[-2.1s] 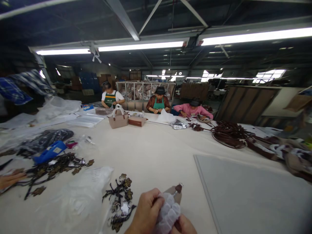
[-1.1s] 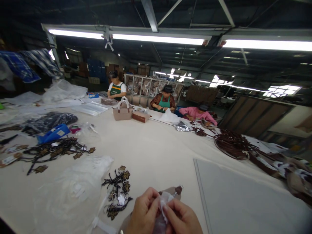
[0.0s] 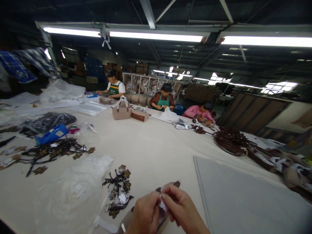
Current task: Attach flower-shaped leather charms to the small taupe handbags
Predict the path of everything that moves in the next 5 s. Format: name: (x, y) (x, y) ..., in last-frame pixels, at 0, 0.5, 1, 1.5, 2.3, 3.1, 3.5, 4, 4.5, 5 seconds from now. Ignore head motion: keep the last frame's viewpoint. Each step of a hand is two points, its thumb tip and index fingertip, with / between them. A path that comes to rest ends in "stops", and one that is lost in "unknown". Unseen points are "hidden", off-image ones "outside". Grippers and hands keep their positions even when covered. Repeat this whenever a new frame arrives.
small taupe handbag with white-wrapped handles: (154, 213) (154, 217) (158, 215) (161, 210) (159, 199) (155, 208) (158, 216) (161, 221) (163, 222) (159, 215)
white handle-fastening strip: (162, 201) (161, 185) (170, 173) (171, 170) (168, 178) (175, 194) (168, 191) (180, 225) (169, 203) (166, 186)
left hand: (155, 205)/(162, 209) (159, 212)/(169, 203) (166, 189)/(174, 186) (167, 187)/(179, 185) (160, 184)/(164, 179) (167, 205)/(170, 198) (166, 209)/(169, 198) (183, 229)/(182, 215) (166, 205)/(171, 207) (150, 198)/(157, 182)
right hand: (161, 196)/(163, 202) (162, 176)/(164, 184) (171, 160)/(172, 167) (170, 169)/(170, 177) (167, 175)/(166, 182) (178, 187)/(177, 198) (166, 190)/(167, 195) (172, 229)/(173, 228) (171, 186)/(167, 192) outside/(182, 203)

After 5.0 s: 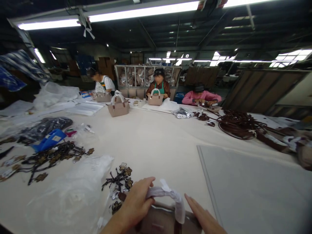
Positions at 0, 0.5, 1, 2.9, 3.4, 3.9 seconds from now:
small taupe handbag with white-wrapped handles: (158, 220) (160, 216) (161, 217) (159, 229) (161, 230) (160, 221)
white handle-fastening strip: (165, 186) (164, 186) (167, 181) (167, 218) (165, 204) (163, 190)
left hand: (148, 201)/(154, 182) (162, 201)/(163, 193) (164, 202)/(165, 200) (167, 207)/(166, 202) (168, 205)/(167, 204) (158, 198)/(160, 174)
right hand: outside/(184, 200) (165, 183)/(169, 197) (164, 189)/(168, 192) unknown

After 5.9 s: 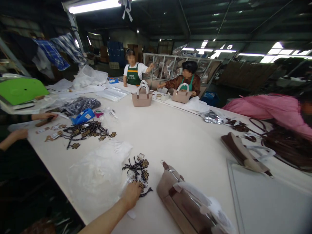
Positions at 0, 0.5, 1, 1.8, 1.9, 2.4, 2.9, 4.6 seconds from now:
flower-shaped leopard-print charm with braided cord: (142, 190) (144, 200) (151, 214) outside outside outside outside hidden
small clear plastic bag with white strips: (131, 212) (131, 212) (131, 212) (143, 228) (136, 213) (131, 214) stops
left hand: (138, 197)/(140, 195) (146, 187)/(145, 194) (153, 197)/(156, 201) (138, 231)/outside (133, 210)/(133, 217) outside outside (213, 233)/(219, 230)

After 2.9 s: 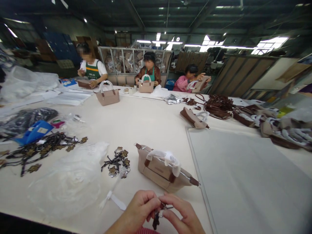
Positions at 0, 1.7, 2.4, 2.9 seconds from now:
flower-shaped leopard-print charm with braided cord: (158, 211) hidden (176, 187) (175, 186)
left hand: (163, 199)/(157, 213) (175, 175)/(177, 172) (178, 170)/(179, 171) unknown

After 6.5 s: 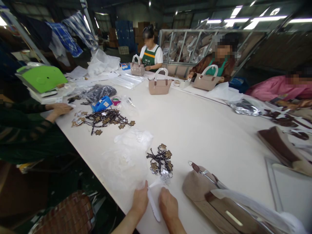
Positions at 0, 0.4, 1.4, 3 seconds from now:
small clear plastic bag with white strips: (153, 201) (154, 200) (159, 209) outside
right hand: (166, 195)/(161, 195) (169, 199)/(169, 205) (171, 203)/(172, 207) outside

